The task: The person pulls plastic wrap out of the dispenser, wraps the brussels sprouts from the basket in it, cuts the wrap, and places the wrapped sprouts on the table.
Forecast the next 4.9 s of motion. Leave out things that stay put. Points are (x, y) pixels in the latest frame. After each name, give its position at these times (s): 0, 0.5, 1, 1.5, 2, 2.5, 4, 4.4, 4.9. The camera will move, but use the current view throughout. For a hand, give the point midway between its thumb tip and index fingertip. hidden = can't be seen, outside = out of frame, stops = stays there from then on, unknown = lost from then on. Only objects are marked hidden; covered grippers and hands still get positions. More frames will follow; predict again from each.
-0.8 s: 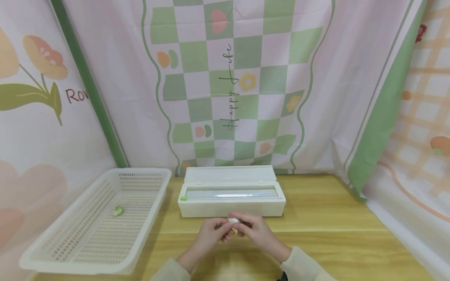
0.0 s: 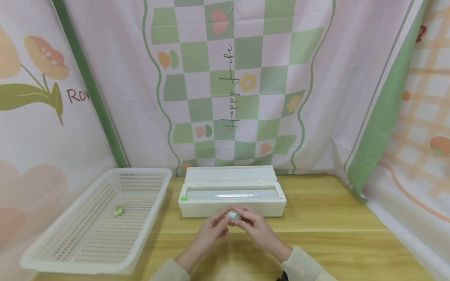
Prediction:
plastic-wrapped brussels sprout: (234, 216) (232, 216) (230, 215) (234, 219) (232, 222) (233, 224) (245, 213) (251, 213) (260, 211)
left hand: (240, 215) (244, 219) (241, 221) (246, 225) (245, 227) (244, 235) (233, 207) (222, 199) (202, 185)
right hand: (243, 214) (244, 215) (247, 208) (243, 214) (242, 217) (242, 219) (255, 209) (260, 210) (270, 209)

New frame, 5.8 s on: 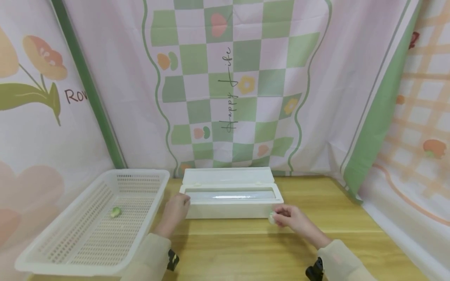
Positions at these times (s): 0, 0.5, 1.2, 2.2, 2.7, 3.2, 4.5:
plastic-wrapped brussels sprout: (273, 218) (279, 225) (281, 227) stops
right hand: (281, 213) (287, 222) (288, 225) (292, 225) (292, 203) (280, 200) (280, 193)

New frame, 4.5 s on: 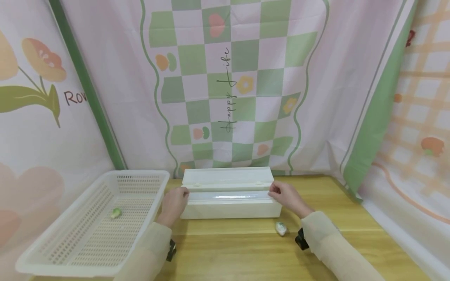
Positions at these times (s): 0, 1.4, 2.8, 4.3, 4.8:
clear plastic wrap sheet: (229, 195) (228, 183) (229, 176) (234, 224) (231, 237)
left hand: (198, 195) (192, 177) (182, 158) (199, 245) (187, 267)
right hand: (279, 193) (282, 174) (292, 157) (302, 239) (300, 259)

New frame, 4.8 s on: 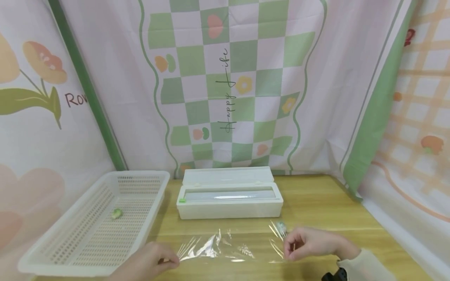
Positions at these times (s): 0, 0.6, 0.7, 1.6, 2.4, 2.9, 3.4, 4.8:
left hand: (187, 267) (191, 276) (191, 276) (194, 271) (197, 265) (195, 261) (208, 245) (155, 178)
right hand: (299, 259) (296, 266) (296, 268) (292, 266) (286, 256) stops

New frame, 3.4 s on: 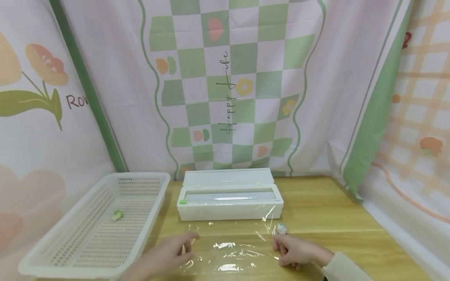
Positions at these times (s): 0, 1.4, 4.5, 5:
green brussels sprout: (117, 215) hidden (119, 215) (118, 203)
left hand: (208, 246) (156, 179) (131, 213) (126, 200)

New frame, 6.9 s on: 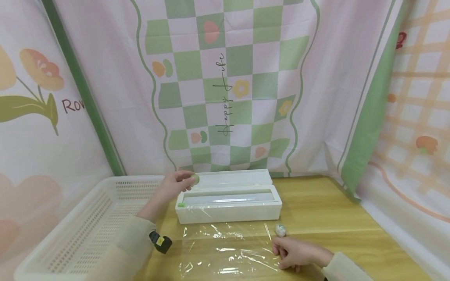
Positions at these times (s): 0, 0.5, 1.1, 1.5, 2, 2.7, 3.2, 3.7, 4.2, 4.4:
green brussels sprout: (195, 180) (217, 198) (232, 224) (238, 240) (239, 248) stops
left hand: (205, 177) (227, 196) (244, 222) (250, 238) (252, 249) (253, 251) (241, 246) (215, 263) (195, 275) (196, 272)
right hand: (287, 261) (287, 261) (287, 261) (287, 261) (287, 262) (287, 261) (287, 261) (291, 270) stops

